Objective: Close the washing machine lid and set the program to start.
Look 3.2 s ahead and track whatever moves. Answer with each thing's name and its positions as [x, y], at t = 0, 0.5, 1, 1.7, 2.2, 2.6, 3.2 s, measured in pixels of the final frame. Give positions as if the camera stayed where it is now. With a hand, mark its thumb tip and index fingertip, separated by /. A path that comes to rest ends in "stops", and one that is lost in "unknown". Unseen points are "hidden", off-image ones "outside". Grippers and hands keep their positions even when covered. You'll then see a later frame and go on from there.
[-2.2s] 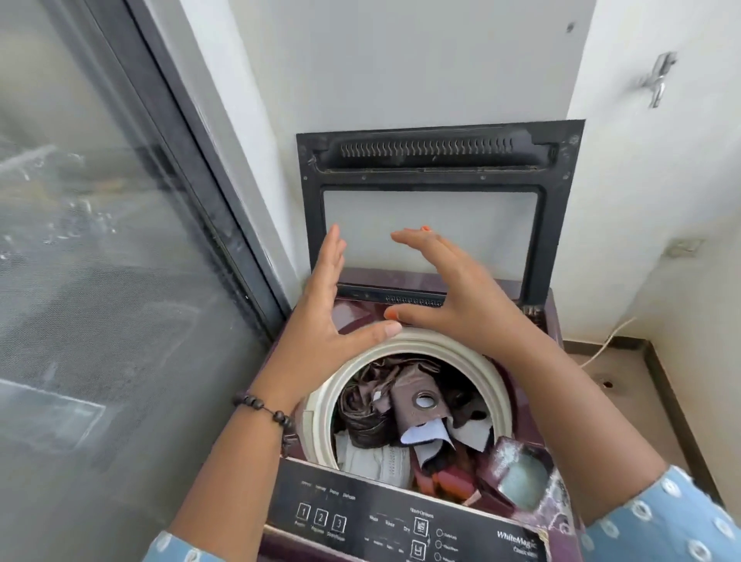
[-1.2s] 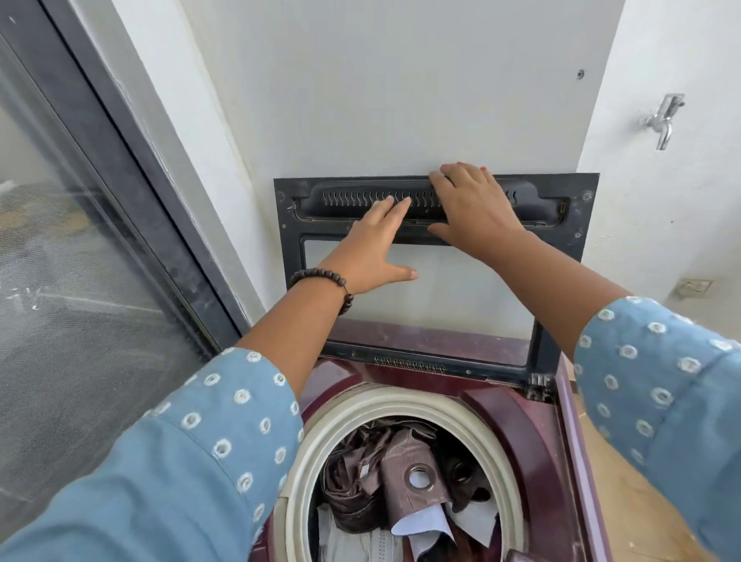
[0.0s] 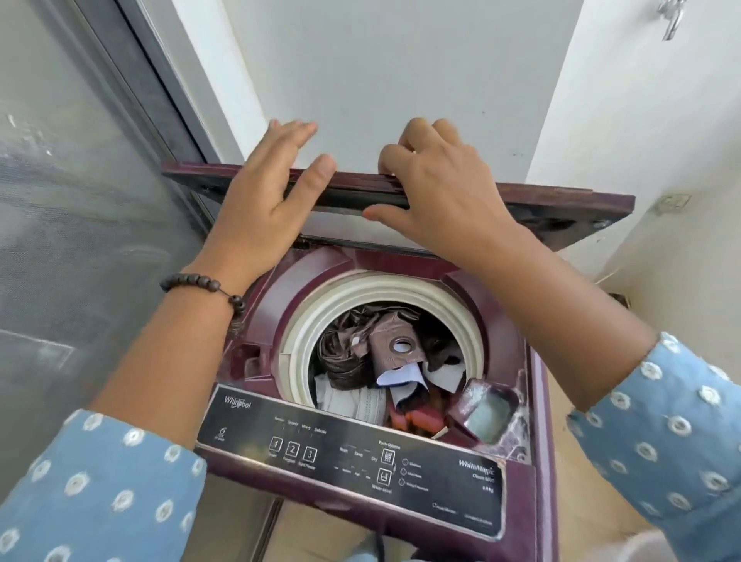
maroon washing machine lid with glass window: [370, 222] [381, 297] [380, 323] stops
left hand: [325, 159]/[314, 125] [304, 302]/[324, 270] [339, 391]/[337, 357] [323, 397]/[338, 389] [326, 396]/[339, 388] [315, 384]/[333, 378] [278, 396]/[307, 412]
right hand: [362, 204]/[387, 165] [349, 352]/[361, 325] [345, 406]/[363, 376] [380, 405]/[374, 408] [377, 412]/[367, 402] [375, 405]/[364, 394] [273, 439]/[302, 389]

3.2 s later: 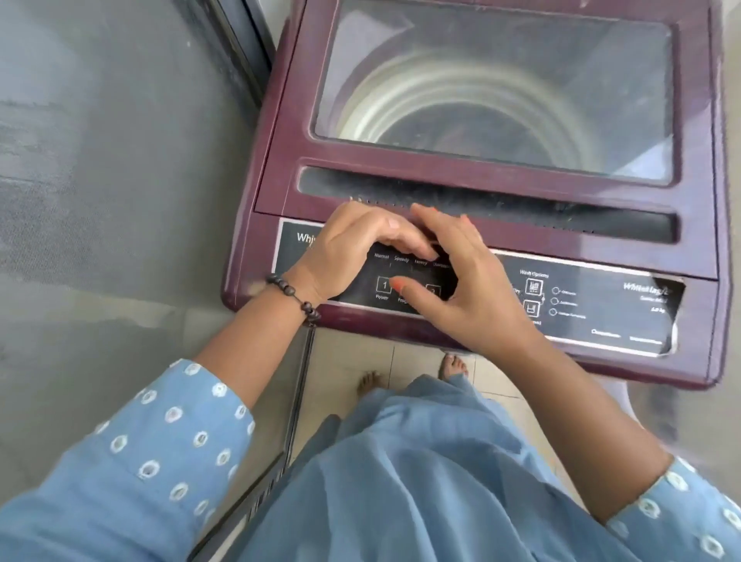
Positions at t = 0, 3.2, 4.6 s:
right hand: [396, 278]/[414, 213] [381, 281]/[420, 194] [379, 283]/[417, 190]

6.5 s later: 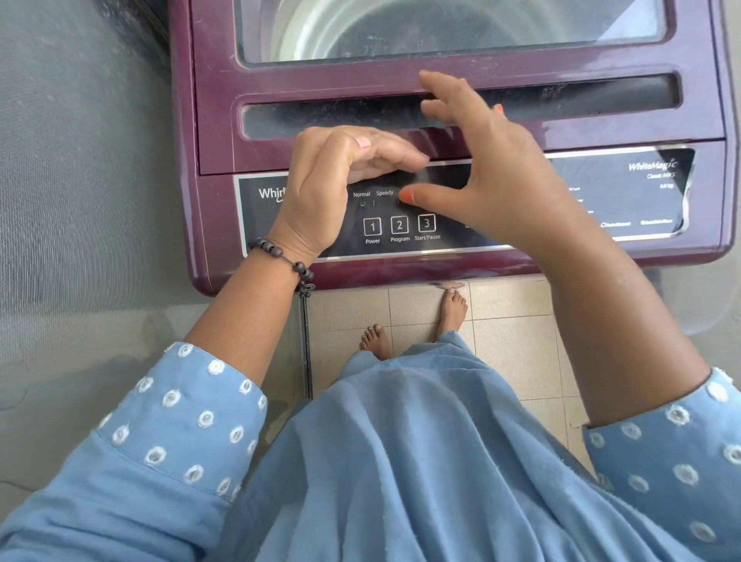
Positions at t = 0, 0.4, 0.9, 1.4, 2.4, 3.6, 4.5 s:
left hand: [361, 139]/[420, 145] [390, 134]/[454, 143] [386, 142]/[449, 143] [384, 140]/[449, 147] [386, 136]/[451, 142] [381, 134]/[447, 147] [482, 119]/[551, 136]
right hand: [403, 194]/[425, 79] [408, 215]/[446, 85] [397, 220]/[439, 85] [395, 219]/[439, 81] [392, 221]/[440, 79] [469, 180]/[498, 106] [536, 176]/[528, 111]

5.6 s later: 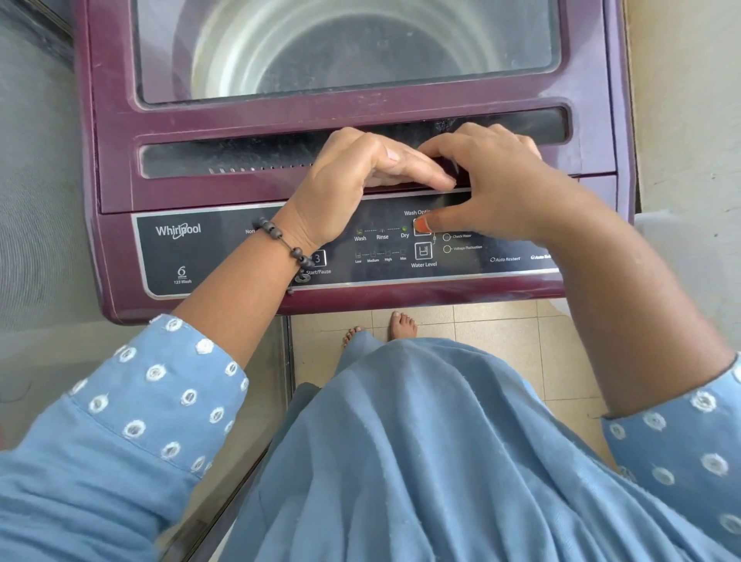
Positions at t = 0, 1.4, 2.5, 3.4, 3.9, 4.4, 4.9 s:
left hand: [383, 155]/[452, 161] [403, 168]/[461, 187] [407, 168]/[455, 201] [299, 188]/[375, 209] [278, 198]/[341, 229] [282, 190]/[347, 221] [293, 190]/[351, 213]
right hand: [412, 220]/[409, 152] [415, 222]/[406, 157] [416, 220]/[411, 152] [337, 251]/[346, 138] [308, 262]/[303, 145] [310, 262]/[311, 146] [309, 260]/[307, 141]

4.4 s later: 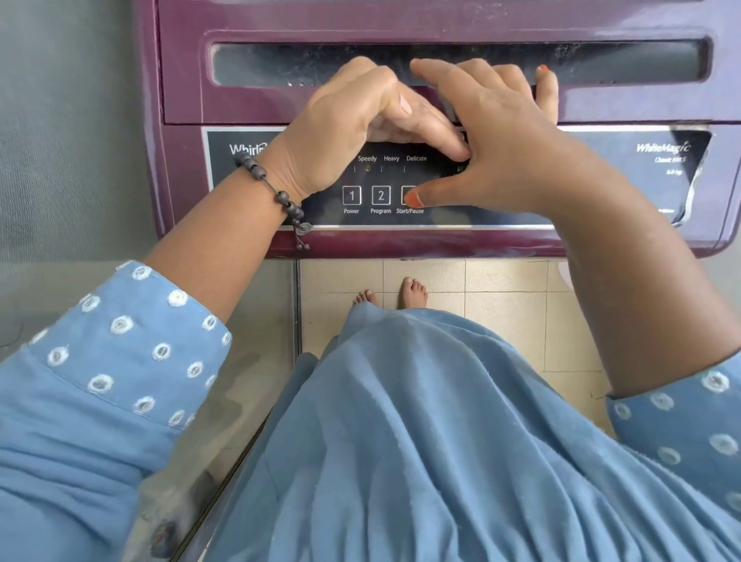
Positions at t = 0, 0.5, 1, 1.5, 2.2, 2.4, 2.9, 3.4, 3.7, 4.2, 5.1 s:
left hand: [398, 105]/[470, 148] [404, 109]/[465, 142] [404, 106]/[468, 144] [401, 104]/[473, 129] [401, 99]/[477, 121] [402, 100]/[477, 132] [402, 99]/[480, 121] [407, 98]/[481, 107] [404, 98]/[482, 110] [405, 96]/[480, 121] [406, 97]/[466, 141]
right hand: [406, 198]/[417, 62] [404, 195]/[414, 55] [405, 201]/[409, 57] [409, 200]/[411, 54] [405, 195]/[417, 49] [405, 193]/[421, 46] [402, 194]/[420, 44] [402, 193]/[420, 38] [405, 195]/[419, 41] [424, 184]/[422, 42] [407, 202]/[420, 45]

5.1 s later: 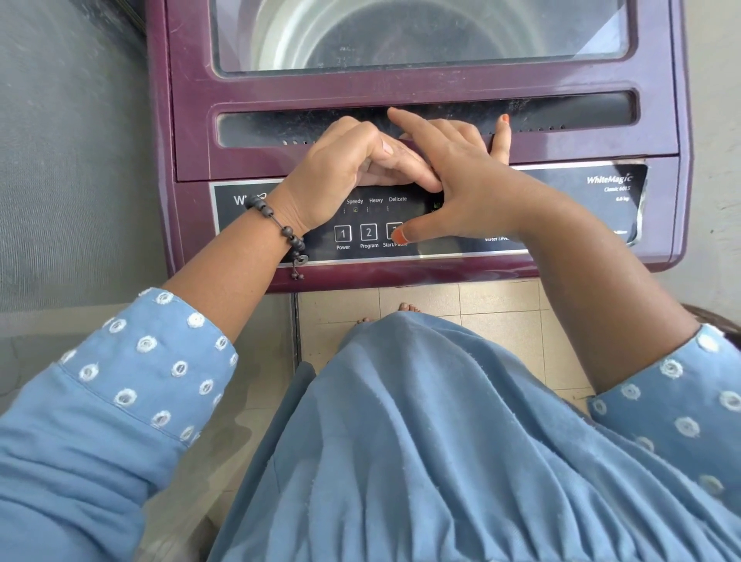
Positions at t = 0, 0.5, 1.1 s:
left hand: [384, 152]/[437, 185] [381, 150]/[445, 166] [396, 91]/[433, 98]
right hand: [392, 237]/[393, 108] [401, 192]/[408, 111] [435, 120]/[422, 92]

